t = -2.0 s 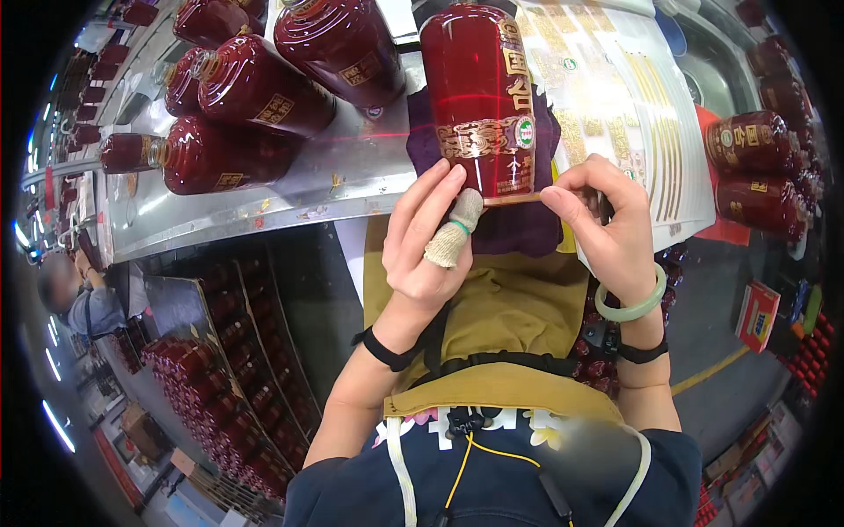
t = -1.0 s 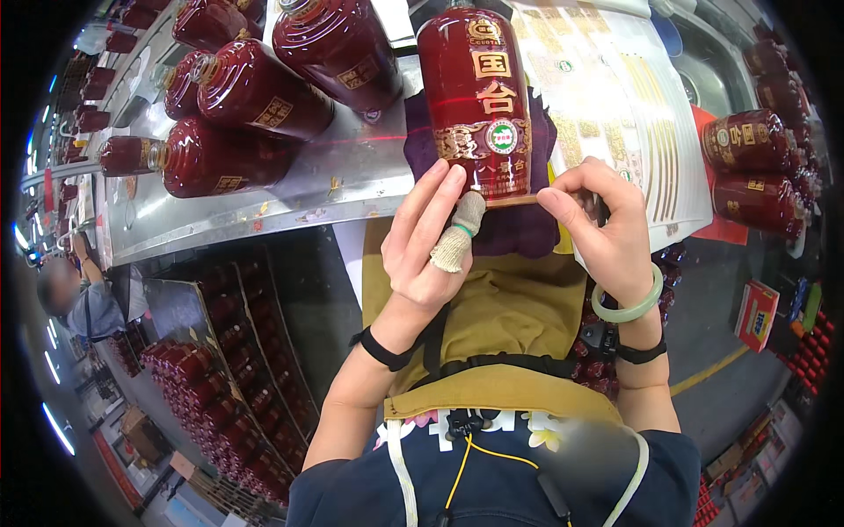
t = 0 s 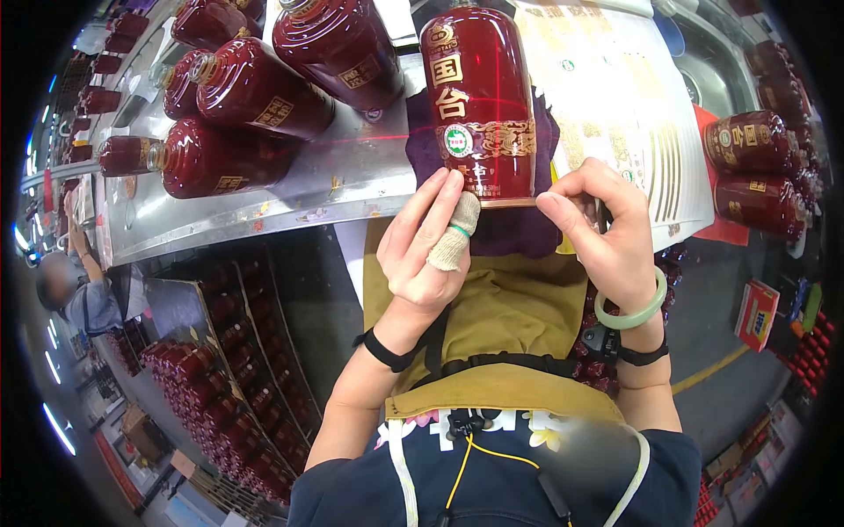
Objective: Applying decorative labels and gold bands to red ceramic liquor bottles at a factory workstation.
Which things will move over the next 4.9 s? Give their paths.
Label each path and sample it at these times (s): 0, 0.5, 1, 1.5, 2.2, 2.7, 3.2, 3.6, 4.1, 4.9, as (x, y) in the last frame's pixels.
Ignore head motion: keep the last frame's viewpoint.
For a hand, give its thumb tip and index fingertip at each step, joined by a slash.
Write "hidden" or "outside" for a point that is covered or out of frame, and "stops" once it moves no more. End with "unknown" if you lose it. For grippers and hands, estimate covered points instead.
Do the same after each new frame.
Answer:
thin gold band strip: (508, 203) (525, 197) (514, 202) (507, 201) (506, 201) (525, 196) (506, 203) (523, 197) (510, 202) (493, 202)
dark flat scraper card: (600, 213) (593, 204) (608, 214) (597, 210) (589, 208) (589, 207) (594, 211) (592, 204) (589, 206) (569, 192)
left hand: (458, 204)/(461, 190) (487, 201)/(496, 190) (471, 204)/(470, 184) (466, 202)/(459, 179) (476, 196)/(467, 194) (498, 203)/(497, 196) (454, 206)/(461, 193) (482, 198)/(490, 189) (468, 205)/(465, 183) (457, 202)/(458, 186)
right hand: (541, 204)/(554, 205) (541, 194)/(553, 196) (548, 202)/(561, 205) (542, 199)/(554, 202) (537, 198)/(549, 198) (535, 197)/(550, 195) (538, 198)/(551, 200) (535, 194)/(550, 195) (535, 198)/(550, 197) (520, 187)/(533, 187)

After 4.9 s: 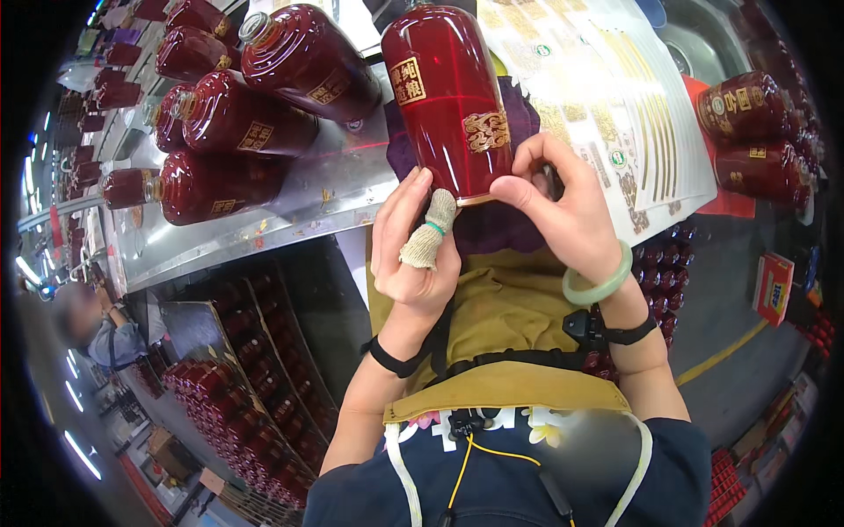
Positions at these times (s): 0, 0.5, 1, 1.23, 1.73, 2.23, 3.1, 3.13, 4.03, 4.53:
red liquor bottle with gold labels: (447, 101) (441, 104) (438, 104) (438, 104) (436, 106) (442, 101) (435, 96) (437, 98) (425, 105) (436, 105)
thin gold band strip: (475, 199) (471, 200) (472, 199) (473, 199) (482, 198) (477, 195) (471, 196) (467, 198) (453, 198) (457, 201)
dark flat scraper card: (551, 180) (546, 179) (550, 179) (553, 180) (548, 183) (560, 190) (515, 220) (516, 220) (511, 219) (507, 231)
left hand: (442, 203)/(438, 187) (439, 201)/(423, 180) (440, 202)/(420, 178) (437, 204)/(418, 179) (450, 215)/(425, 185) (489, 205)/(439, 169) (461, 186)/(439, 125) (458, 188)/(426, 128) (438, 202)/(406, 155) (438, 200)/(405, 148)
right hand: (500, 181)/(515, 180) (497, 180)/(509, 182) (499, 184)/(505, 180) (501, 184)/(504, 180) (495, 184)/(502, 182) (567, 164)/(556, 150) (518, 183)/(518, 174) (518, 183)/(518, 174) (512, 182)/(511, 174) (511, 194)/(511, 187)

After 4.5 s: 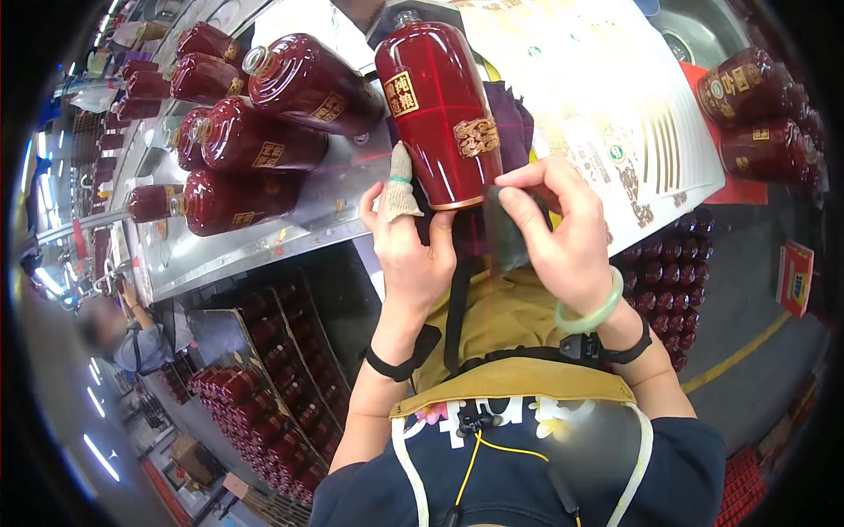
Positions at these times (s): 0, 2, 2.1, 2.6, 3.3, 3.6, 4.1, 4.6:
red liquor bottle with gold labels: (438, 112) (151, 196) stops
red liquor bottle with gold labels: (207, 79) (207, 79) (207, 79) (184, 103) (386, 196) (453, 127) (433, 109) (438, 112)
dark flat scraper card: (506, 229) hidden hidden hidden hidden hidden (640, 80) hidden
left hand: (443, 203)/(407, 155) (157, 184)/(129, 222) (165, 165)/(131, 192) (194, 96)/(178, 104) (296, 166)/(372, 116) (381, 98)/(436, 109) (424, 176)/(382, 130) (488, 213)/(403, 135)
right hand: (509, 193)/(509, 187) (521, 141)/(520, 132) (513, 143)/(511, 134) (505, 166)/(495, 164) (439, 279)/(454, 118) (472, 235)/(499, 92) (602, 84)/(606, 63) (647, 31)/(658, 39)

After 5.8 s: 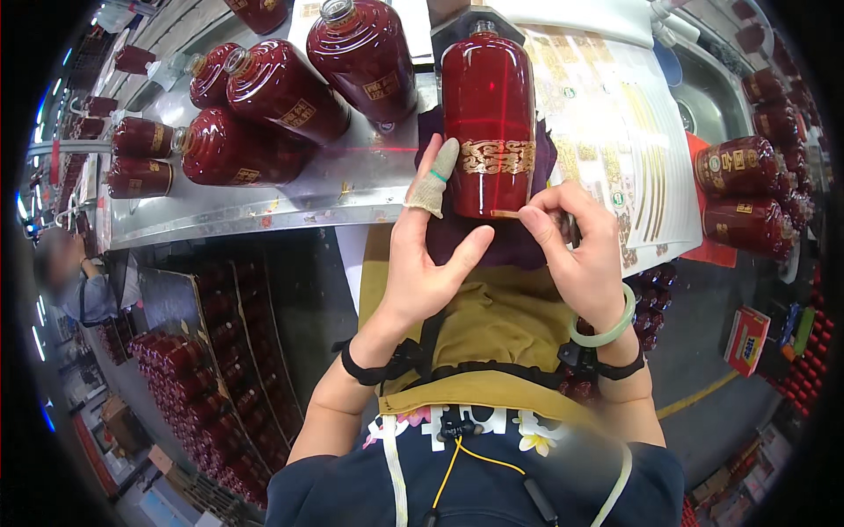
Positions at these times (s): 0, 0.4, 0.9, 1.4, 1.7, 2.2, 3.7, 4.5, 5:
thin gold band strip: (505, 213) (500, 215) (500, 215) (492, 216) (504, 215) (488, 214) (503, 213) (501, 212) (512, 210)
left hand: (488, 229)/(451, 145) (481, 212)/(442, 143) (482, 211)/(441, 145) (470, 211)/(437, 153) (480, 231)/(482, 207) (461, 216)/(465, 204) (468, 208)/(468, 200) (466, 209)/(463, 191) (482, 207)/(486, 198)

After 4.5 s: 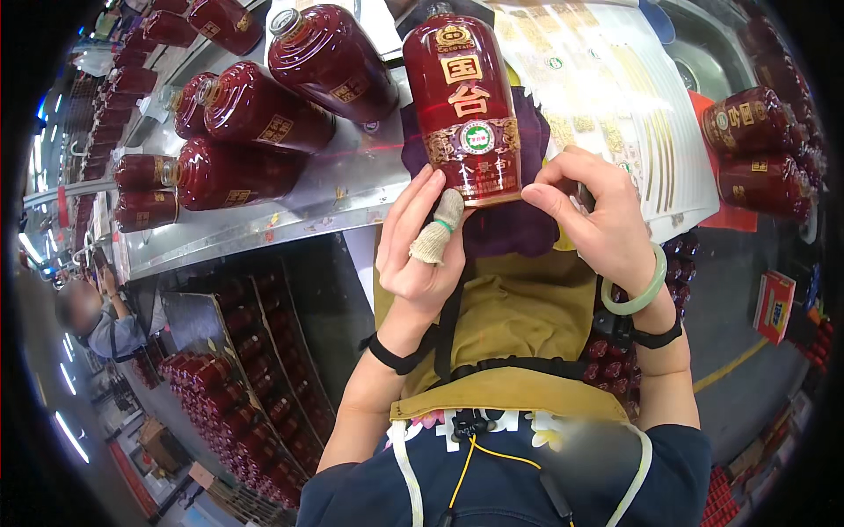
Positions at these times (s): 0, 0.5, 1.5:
left hand: (460, 200)/(450, 182) (475, 195)/(476, 186) (456, 202)/(457, 188)

